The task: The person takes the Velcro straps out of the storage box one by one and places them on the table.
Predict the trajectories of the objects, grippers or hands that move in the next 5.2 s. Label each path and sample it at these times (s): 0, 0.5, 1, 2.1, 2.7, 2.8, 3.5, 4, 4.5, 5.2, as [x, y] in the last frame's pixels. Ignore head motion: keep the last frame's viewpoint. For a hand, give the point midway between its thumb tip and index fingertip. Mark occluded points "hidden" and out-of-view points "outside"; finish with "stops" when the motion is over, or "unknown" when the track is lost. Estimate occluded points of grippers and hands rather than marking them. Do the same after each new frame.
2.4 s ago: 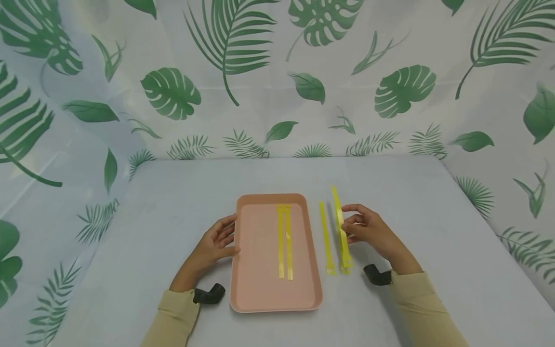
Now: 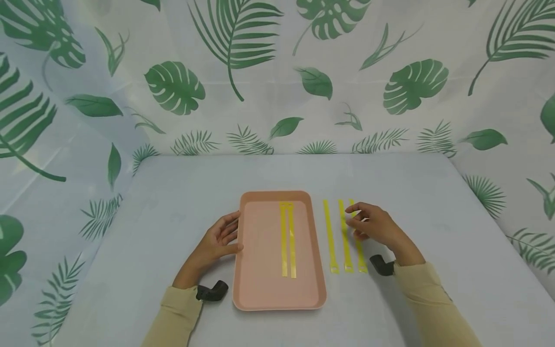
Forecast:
yellow Velcro strap: [284, 239] [284, 239] [284, 239] [284, 239] [284, 239] [284, 239] [283, 240] [282, 229] [287, 214] [307, 206]
right hand: [354, 218] [341, 215] [324, 213] [296, 228] [289, 232] [289, 232] [291, 232] [290, 227] [297, 215] [315, 209]

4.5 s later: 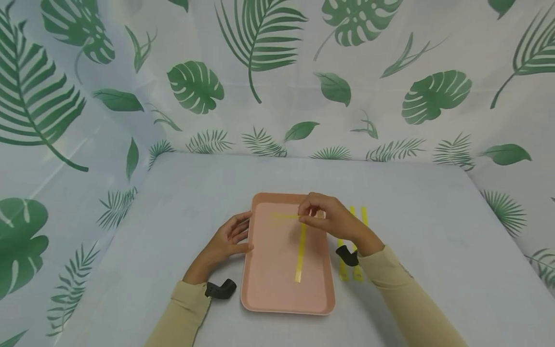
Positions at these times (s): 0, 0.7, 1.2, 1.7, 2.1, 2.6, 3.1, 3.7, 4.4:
yellow Velcro strap: [298, 218] [320, 212] [330, 221] [345, 230] [355, 233] [369, 236] [381, 240] [389, 246] [386, 248]
right hand: [310, 220] [329, 214] [339, 221] [354, 226] [362, 229] [375, 232] [387, 236] [394, 238] [392, 241]

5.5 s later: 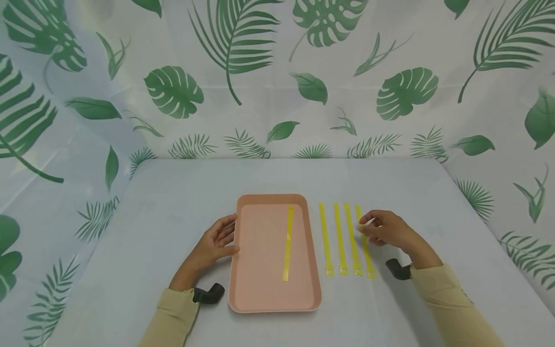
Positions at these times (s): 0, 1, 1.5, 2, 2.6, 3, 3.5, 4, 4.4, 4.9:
yellow Velcro strap: [289, 243] [289, 243] [289, 243] [289, 243] [289, 243] [289, 243] [289, 243] [289, 242] [288, 241] [283, 232]
right hand: [368, 228] [341, 224] [326, 222] [313, 219] [300, 220] [295, 223] [297, 228] [298, 228] [302, 228] [294, 228]

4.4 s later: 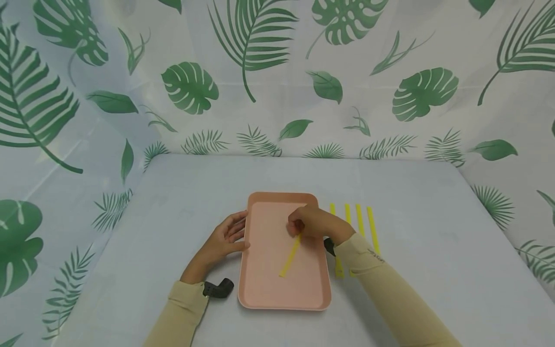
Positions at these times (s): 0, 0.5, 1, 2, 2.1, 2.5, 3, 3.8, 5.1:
yellow Velcro strap: [297, 241] [293, 232] [288, 214] [304, 213] [306, 215] [314, 217] [326, 220] [346, 225] [379, 234]
right hand: [312, 229] [304, 228] [299, 217] [311, 207] [313, 207] [321, 209] [334, 212] [355, 216] [386, 225]

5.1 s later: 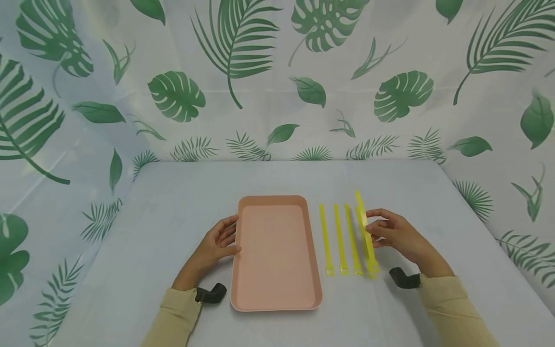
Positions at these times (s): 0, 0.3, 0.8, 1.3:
yellow Velcro strap: [366, 231] [372, 235] [379, 241] [378, 244]
right hand: [373, 222] [378, 227] [383, 233] [383, 236]

